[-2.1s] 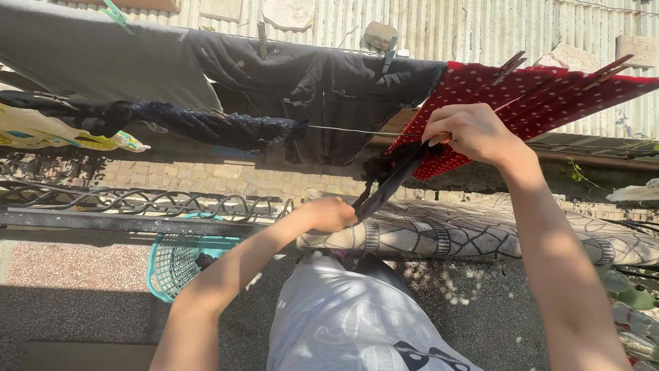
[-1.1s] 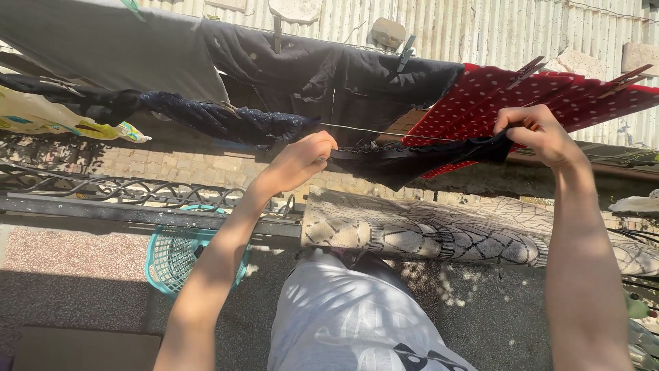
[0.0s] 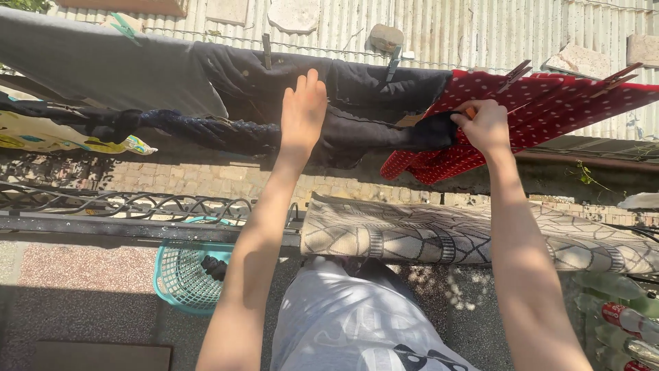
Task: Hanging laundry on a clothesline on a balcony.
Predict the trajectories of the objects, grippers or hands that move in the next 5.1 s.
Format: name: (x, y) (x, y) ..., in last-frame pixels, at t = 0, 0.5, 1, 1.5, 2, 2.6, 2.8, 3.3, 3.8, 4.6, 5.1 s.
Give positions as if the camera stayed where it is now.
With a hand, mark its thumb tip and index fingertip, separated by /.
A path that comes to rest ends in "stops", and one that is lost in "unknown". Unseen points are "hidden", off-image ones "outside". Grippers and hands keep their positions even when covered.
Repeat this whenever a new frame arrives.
small black garment: (376, 137) (387, 158) (386, 145) (385, 151) (373, 160) (349, 133) stops
orange clothespin: (468, 111) (450, 142) (451, 124) (403, 132) (383, 147) (377, 123) stops
left hand: (318, 95)/(317, 95) (378, 141)/(376, 137) (375, 134)/(369, 129) (379, 146)/(370, 134) (374, 145)/(365, 135) (326, 172)/(328, 168) (303, 195)/(314, 186) (247, 257)/(251, 250) (106, 304)/(101, 307) (130, 303)/(114, 277) (195, 253)/(195, 252)
right hand: (454, 114)/(460, 107) (429, 143)/(431, 132) (437, 128)/(439, 123) (408, 114)/(401, 123) (380, 137)/(378, 138) (339, 180)/(335, 166) (309, 212)/(305, 199) (264, 256)/(264, 247) (141, 301)/(139, 293) (148, 292)/(148, 286) (224, 262)/(221, 256)

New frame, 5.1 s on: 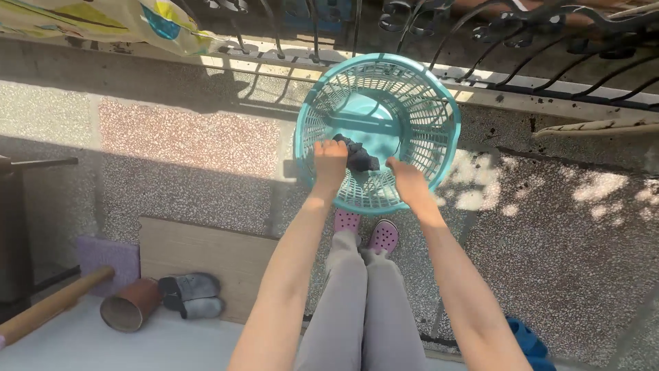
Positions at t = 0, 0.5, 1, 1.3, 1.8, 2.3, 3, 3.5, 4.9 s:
black underwear: (355, 156) (351, 160) (363, 128) (378, 106) (402, 288) outside hidden hidden hidden
left hand: (339, 151)/(340, 150) (342, 158)/(341, 154) (360, 143)/(357, 145) (387, 141)/(385, 141) (408, 313)/(415, 304) outside unknown
right hand: (398, 173)/(390, 162) (367, 155)/(361, 148) (377, 154)/(372, 142) (387, 148)/(392, 129) (409, 263)/(385, 252) (565, 314)/(560, 293) unknown

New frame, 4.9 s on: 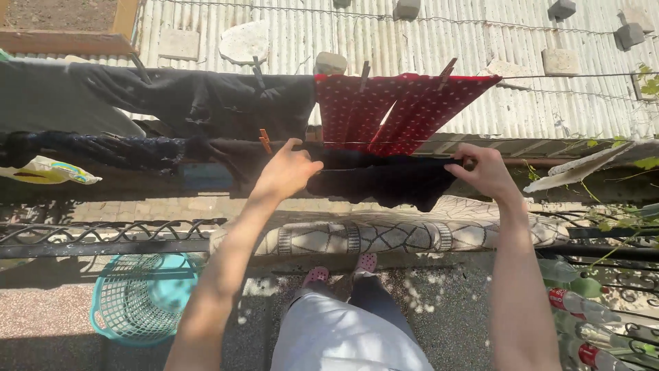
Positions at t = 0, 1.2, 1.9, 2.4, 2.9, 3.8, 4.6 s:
black underwear: (381, 178) (401, 141) (402, 162) (398, 162) (401, 156) (398, 160) (387, 164)
olive-brown clothespin: (468, 162) hidden (406, 142) (399, 144) (393, 152) hidden hidden
left hand: (304, 171)/(309, 172) (317, 128)/(322, 111) (391, 159)/(386, 153) (389, 161)/(384, 154) (388, 158)/(383, 156) (386, 159)/(384, 157) (366, 161)/(369, 161)
right hand: (448, 168)/(456, 162) (443, 132)/(453, 117) (400, 126)/(391, 132) (406, 135)/(400, 131) (398, 144)/(398, 139) (405, 155)/(405, 151) (381, 159)/(382, 156)

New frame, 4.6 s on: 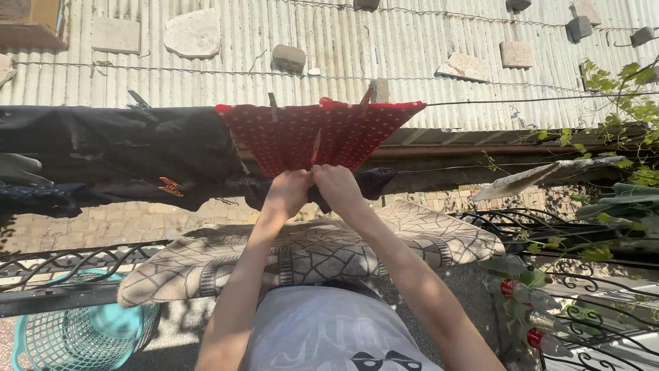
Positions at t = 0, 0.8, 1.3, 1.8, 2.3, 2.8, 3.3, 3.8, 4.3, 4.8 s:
black underwear: (317, 192) (326, 189) (339, 178) stops
red polka-dot pants: (317, 131) (317, 131) (354, 129) (370, 131) (375, 125) (368, 122) (384, 123) (353, 132) (341, 132) (333, 129)
reddish-brown clothespin: (367, 98) (367, 98) (367, 98) (367, 98) (399, 94) (443, 120) (477, 97) (471, 109) (439, 102) (414, 97)
left hand: (305, 182)/(309, 182) (260, 181)/(255, 180) (353, 118)/(341, 116) (363, 116)/(355, 123) (365, 99)/(366, 95) (364, 96)/(363, 93) (371, 84)/(369, 81) (414, 114)/(410, 111) (389, 114)/(401, 98) (390, 113)/(394, 105)
right hand: (320, 181)/(321, 178) (398, 171)/(400, 165) (433, 115)/(441, 113) (482, 81)/(485, 89) (403, 89)/(398, 86) (426, 113)/(436, 118) (465, 88)/(471, 82) (456, 101)/(461, 101) (451, 82)/(431, 92) (418, 90)/(417, 82)

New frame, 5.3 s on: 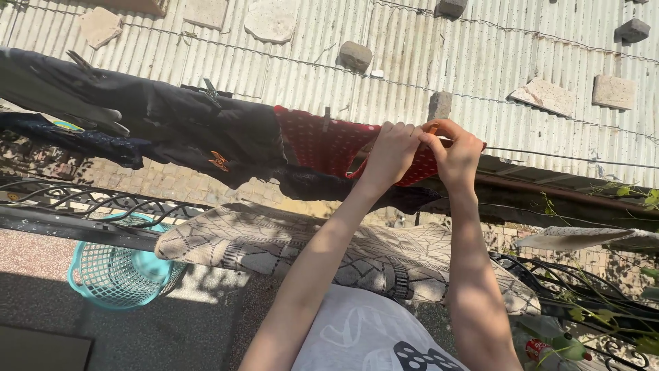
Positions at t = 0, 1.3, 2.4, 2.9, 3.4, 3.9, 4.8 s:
reddish-brown clothespin: (431, 130) (138, 91) stops
navy patterned underwear: (93, 145) (93, 145) (93, 145) (93, 145) (93, 145) (93, 145) (24, 133)
left hand: (416, 143)/(419, 140) (361, 247)/(352, 218) (245, 255)/(239, 232) (213, 257)/(203, 230) (197, 257)/(194, 233) (135, 194)/(114, 164) (18, 108)/(30, 131)
right hand: (423, 134)/(428, 127) (361, 241)/(364, 217) (256, 246)/(255, 223) (183, 196)/(184, 170) (151, 176)/(149, 149) (164, 177)/(179, 156) (150, 161)/(166, 167)

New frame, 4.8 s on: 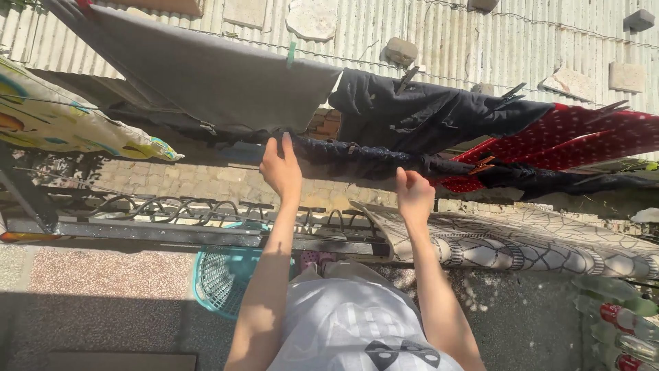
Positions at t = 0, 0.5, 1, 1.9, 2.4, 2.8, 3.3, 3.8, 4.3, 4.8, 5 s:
navy patterned underwear: (350, 157) (363, 149) (382, 148) (386, 153) stops
dark gray trousers: (427, 113) (427, 113) (427, 113) (437, 119) (434, 112) (434, 119) (441, 124) (429, 130) (430, 128) (430, 132) (424, 133)
gray-brown clothespin: (407, 79) (407, 79) (407, 79) (422, 85) (446, 96) (467, 107) (499, 123) hidden hidden hidden hidden
left hand: (287, 132)/(285, 154) (283, 131)/(279, 138) (356, 139)/(352, 131) (365, 87)/(358, 87) (351, 85)/(343, 92) (352, 74)/(346, 87) (363, 77)/(352, 95) (355, 107)/(336, 111) (351, 112)/(334, 112) (352, 82)/(344, 93) (344, 95)/(337, 103)
right hand: (399, 170)/(403, 174) (444, 152)/(442, 155) (417, 141)/(422, 132) (451, 67)/(438, 70) (416, 117)/(432, 117) (455, 102)/(455, 110) (483, 101)/(493, 104) (436, 131)/(443, 125) (429, 133)/(434, 131) (436, 141)/(444, 138) (435, 145)/(442, 139)

